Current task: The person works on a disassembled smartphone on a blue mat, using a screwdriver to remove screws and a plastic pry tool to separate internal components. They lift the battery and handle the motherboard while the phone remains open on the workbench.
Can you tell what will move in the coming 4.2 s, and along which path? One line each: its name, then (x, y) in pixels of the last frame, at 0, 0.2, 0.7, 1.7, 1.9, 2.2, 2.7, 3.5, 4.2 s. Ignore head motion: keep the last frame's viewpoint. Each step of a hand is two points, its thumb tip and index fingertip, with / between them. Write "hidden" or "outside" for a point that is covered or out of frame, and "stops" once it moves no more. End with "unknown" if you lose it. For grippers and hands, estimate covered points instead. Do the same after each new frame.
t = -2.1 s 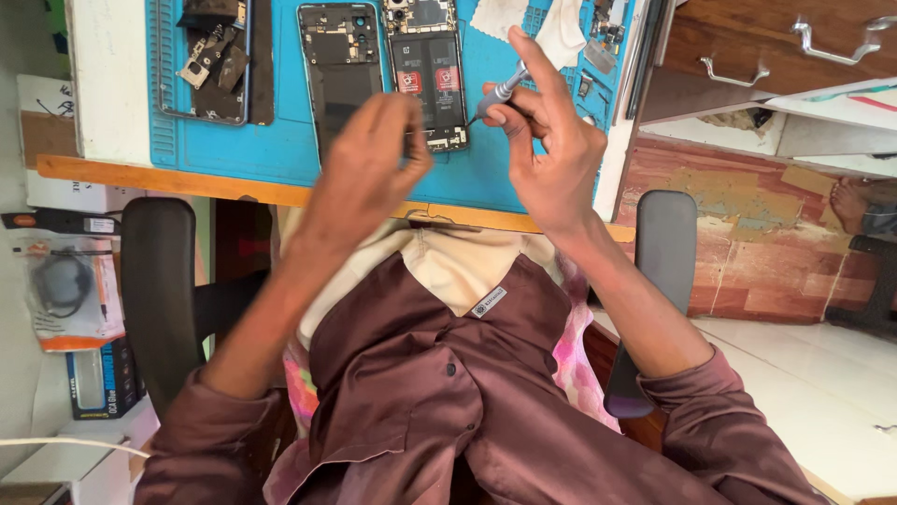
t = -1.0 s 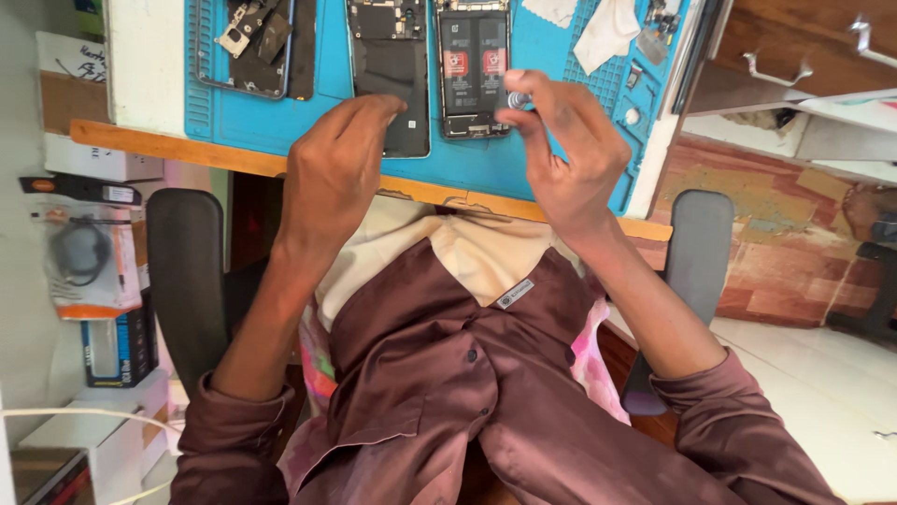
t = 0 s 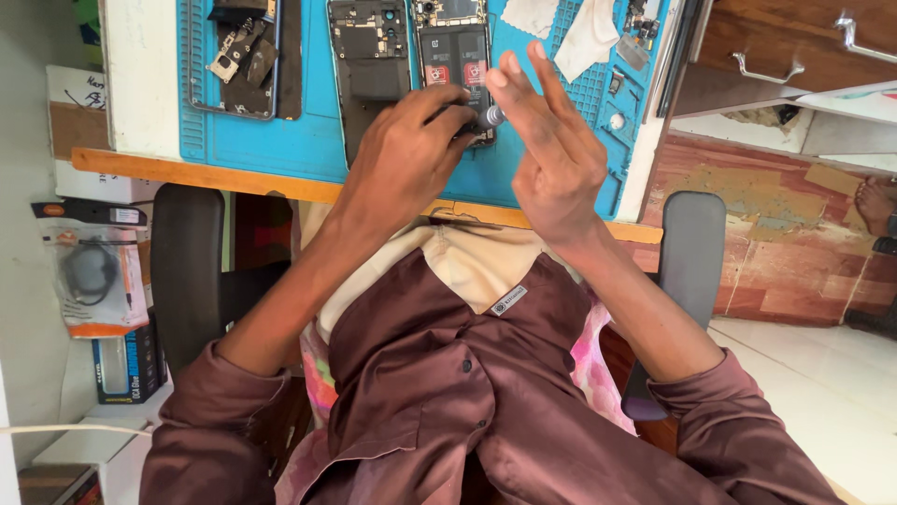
small silver-blue screwdriver: (492, 115) (495, 114) (511, 108) (497, 122) hidden hidden hidden (497, 120) (504, 116)
left hand: (468, 140)/(466, 115) (468, 143)/(463, 119) (471, 140)/(466, 115) (391, 135)/(371, 117) (386, 122)/(371, 104) (373, 104)/(367, 92) (432, 152)/(429, 136) (444, 158)/(435, 146) (450, 157)/(435, 137)
right hand: (535, 110)/(496, 71) (494, 123)/(507, 74) (505, 111)/(556, 50) (472, 143)/(497, 94) (514, 158)/(468, 120) (487, 121)/(467, 98) (515, 121)/(475, 93) (505, 126)/(501, 86) (503, 121)/(526, 63)

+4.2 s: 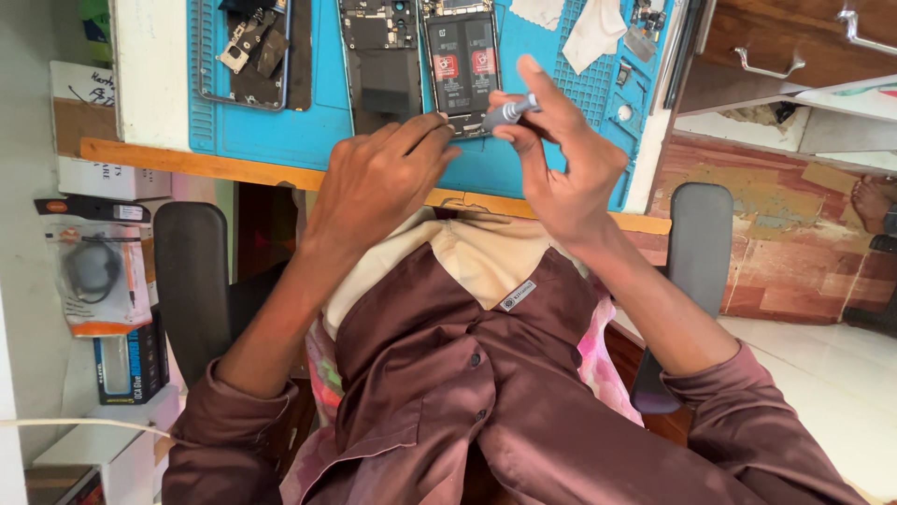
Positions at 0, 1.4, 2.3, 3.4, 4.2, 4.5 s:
small silver-blue screwdriver: (509, 112) (478, 122) hidden (481, 127) (479, 130) (509, 91)
left hand: (455, 154)/(441, 135) (360, 117)/(369, 93) (407, 158)/(422, 128) (420, 149)/(420, 131) (435, 163)/(421, 138) (407, 148)/(389, 135)
right hand: (507, 118)/(531, 59) (490, 126)/(472, 95) (481, 136)/(474, 92) (528, 128)/(483, 90) (477, 140)/(512, 73) (507, 98)/(542, 28)

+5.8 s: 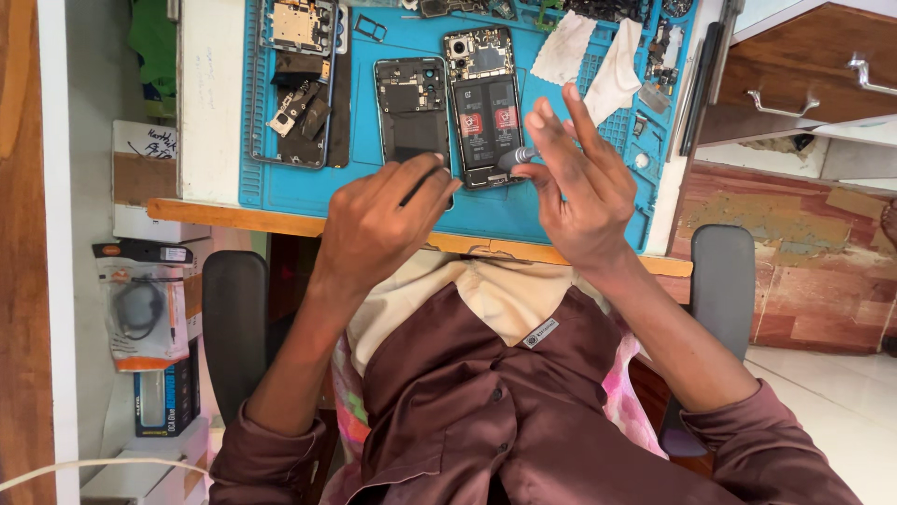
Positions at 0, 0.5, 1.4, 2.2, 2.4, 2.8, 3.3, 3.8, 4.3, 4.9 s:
small silver-blue screwdriver: (519, 156) (515, 155) (516, 150) (488, 159) (473, 157) (480, 152) (489, 147) (499, 141) (506, 141) (487, 153)
left hand: (454, 189)/(437, 179) (465, 199)/(449, 193) (431, 194)/(408, 195) (429, 189)/(425, 177) (432, 197)/(434, 181) (429, 195)/(430, 184) (436, 197)/(431, 191) (453, 194)/(435, 194) (441, 185)/(426, 182) (427, 173)/(416, 161)
right hand: (530, 155)/(534, 121) (544, 154)/(530, 116) (512, 165)/(544, 98) (476, 173)/(486, 129) (477, 161)/(463, 135) (497, 159)/(464, 130) (505, 160)/(471, 135) (496, 149)/(514, 94) (510, 144)/(530, 86) (490, 153)/(489, 112)

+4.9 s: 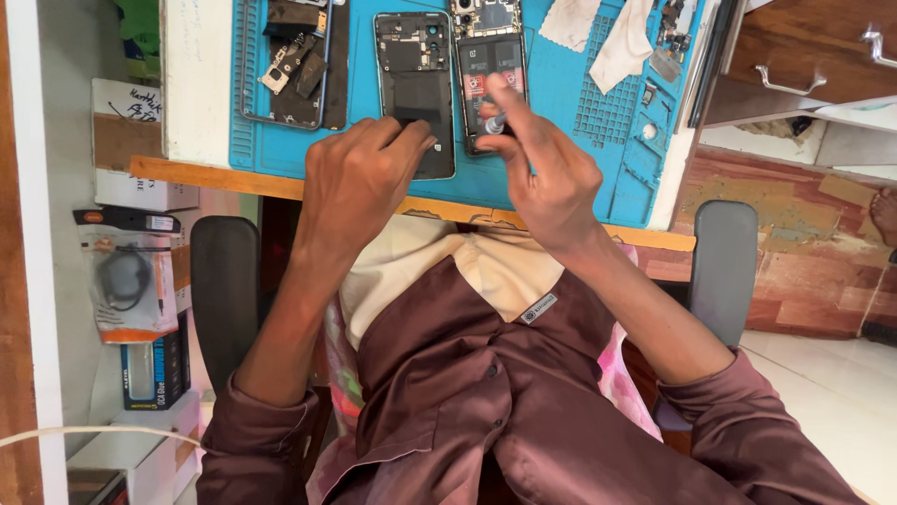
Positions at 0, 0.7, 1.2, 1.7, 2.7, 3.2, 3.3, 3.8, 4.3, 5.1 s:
small silver-blue screwdriver: (495, 125) (493, 139) hidden hidden hidden (546, 114) (571, 93) (570, 105) (560, 102) (543, 96)
black phone back cover: (415, 95) (391, 93) stops
left hand: (430, 146)/(419, 132) (447, 160)/(435, 152) (456, 163)/(448, 151) (459, 170)/(459, 145) (463, 164)/(461, 140) (464, 158)/(452, 152) (451, 151)/(435, 148) (415, 139)/(404, 125) (432, 142)/(424, 132) (479, 178)/(473, 140)
right hand: (498, 126)/(500, 79) (486, 148)/(477, 117) (512, 160)/(461, 128) (494, 155)/(489, 113) (486, 163)/(502, 104) (516, 128)/(567, 65) (541, 110)/(586, 50) (551, 111)/(567, 56) (478, 153)/(533, 98) (498, 135)/(514, 128)

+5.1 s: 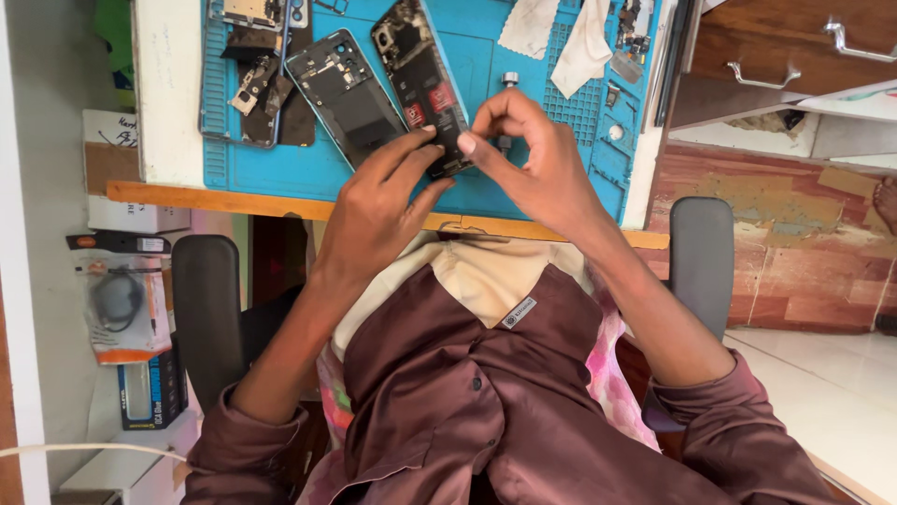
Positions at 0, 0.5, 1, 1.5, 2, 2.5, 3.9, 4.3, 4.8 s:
open smartphone with red-labelled battery: (425, 84) (423, 87) (474, 109) (506, 116) (512, 115) (504, 124) (495, 155) (508, 146) (505, 124)
left hand: (448, 185)/(438, 148) (458, 187)/(443, 157) (453, 214)/(461, 195) (462, 213)/(473, 155) (477, 226)/(467, 204) (468, 228)/(474, 214) (427, 182)/(400, 119) (443, 167)/(438, 172) (435, 161)/(434, 174)
right hand: (462, 142)/(479, 134) (481, 140)/(472, 111) (511, 153)/(496, 98) (513, 113)/(499, 110) (508, 113)/(503, 86) (502, 121)/(502, 142) (491, 167)/(520, 115) (500, 156)/(533, 103) (500, 136)/(493, 146)

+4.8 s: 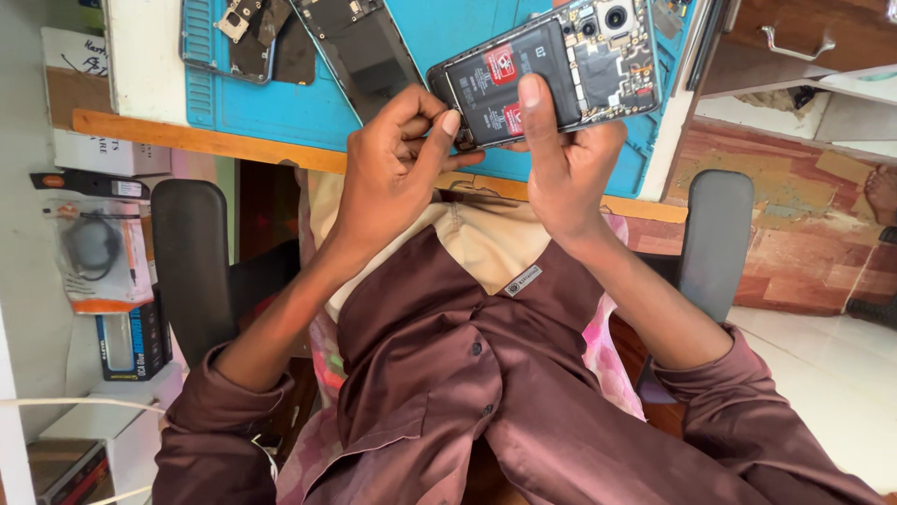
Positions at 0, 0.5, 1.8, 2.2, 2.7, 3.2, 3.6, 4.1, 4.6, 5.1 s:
open smartphone with red-labelled battery: (544, 74) (537, 82) (526, 85) (542, 65) (538, 70) (535, 73) (538, 74) (569, 68) (569, 73) (542, 82)
small black phone speaker module: hidden hidden hidden (429, 105) (411, 83) (408, 91) (418, 96) (433, 122) (443, 147) (446, 153)
left hand: (456, 114)/(452, 129) (454, 126)/(426, 122) (450, 142)/(430, 40) (440, 129)/(427, 57) (424, 90)/(407, 45) (415, 92)/(409, 54) (419, 95)/(424, 74) (438, 162)/(447, 143) (430, 150)/(439, 133) (428, 154)/(436, 156)
right hand: (532, 91)/(520, 102) (523, 99)/(523, 89) (509, 106)/(524, 59) (544, 70)/(531, 54) (552, 60)/(535, 48) (546, 65)/(530, 55) (553, 66)/(542, 56) (588, 85)/(588, 57) (594, 94)/(591, 60) (565, 82)/(540, 82)

